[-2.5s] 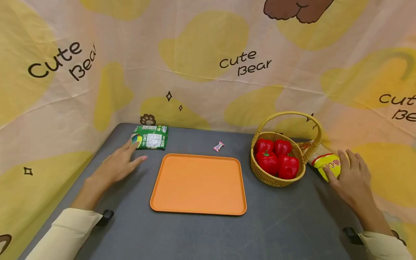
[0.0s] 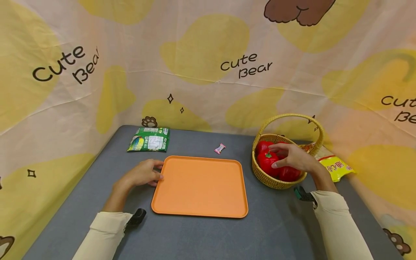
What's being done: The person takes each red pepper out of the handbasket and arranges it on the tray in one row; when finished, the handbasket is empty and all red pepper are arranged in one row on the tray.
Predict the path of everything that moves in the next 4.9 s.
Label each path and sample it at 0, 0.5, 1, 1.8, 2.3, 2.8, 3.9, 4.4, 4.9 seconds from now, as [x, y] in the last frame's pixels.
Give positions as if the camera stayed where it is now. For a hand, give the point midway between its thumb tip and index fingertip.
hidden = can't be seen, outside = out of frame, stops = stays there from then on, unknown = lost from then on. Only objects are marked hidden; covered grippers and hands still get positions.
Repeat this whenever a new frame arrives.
red bell pepper: [268, 163] [270, 159] [254, 158] [209, 163] [191, 160] [181, 158] [177, 163] stops
right hand: [268, 156] [271, 154] [254, 156] [208, 162] [190, 159] [179, 158] [176, 162] [175, 161] [191, 156]

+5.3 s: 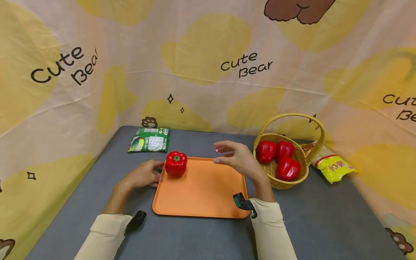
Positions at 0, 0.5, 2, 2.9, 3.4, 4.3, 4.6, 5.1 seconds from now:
red bell pepper: [288, 169] hidden [285, 169] [280, 168] [279, 168] [275, 157] [265, 155] [247, 155]
right hand: [211, 153] [248, 147] [282, 156] [280, 162] [278, 162] [274, 147] [265, 147] [246, 149]

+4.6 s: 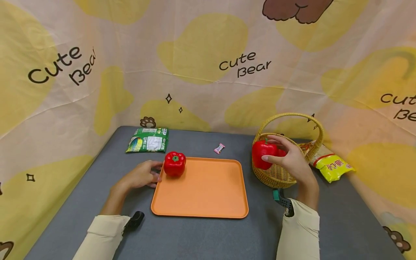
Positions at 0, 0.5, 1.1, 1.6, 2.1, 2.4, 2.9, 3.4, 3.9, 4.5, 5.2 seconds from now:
red bell pepper: [264, 155] [246, 155] [223, 157] [209, 157] [202, 160] [200, 163] [199, 164] [197, 163] stops
right hand: [264, 146] [244, 149] [220, 153] [206, 155] [200, 158] [199, 162] [198, 163] [197, 163] [196, 163] [200, 159] [202, 159]

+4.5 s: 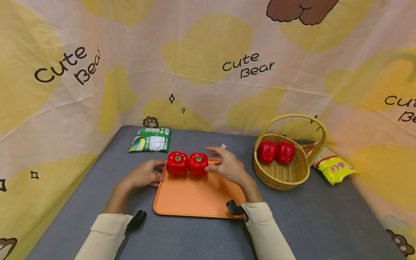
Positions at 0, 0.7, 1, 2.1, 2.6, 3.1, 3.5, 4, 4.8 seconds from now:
right hand: [202, 159] [205, 159] [220, 158] [275, 139] [271, 140] [268, 145] [268, 149] [265, 153] [268, 149]

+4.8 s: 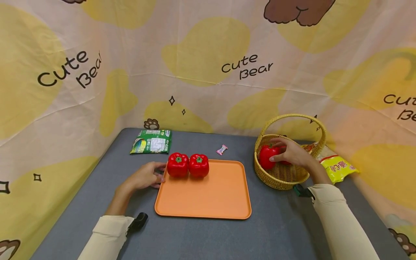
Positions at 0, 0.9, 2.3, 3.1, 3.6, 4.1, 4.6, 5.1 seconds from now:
red bell pepper: [269, 157] [271, 158] [222, 162] [222, 165] [221, 166] stops
right hand: [268, 150] [270, 155] [221, 160] [221, 164] stops

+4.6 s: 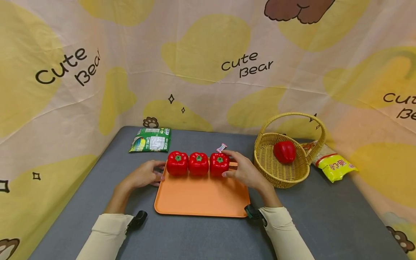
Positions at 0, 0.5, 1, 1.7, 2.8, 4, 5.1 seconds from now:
red bell pepper: [285, 152] [285, 152] [285, 152] [285, 152] [284, 151] [281, 153] [272, 153]
right hand: [219, 164] [219, 163] [233, 158] [273, 143] [276, 143] [275, 146] [273, 151]

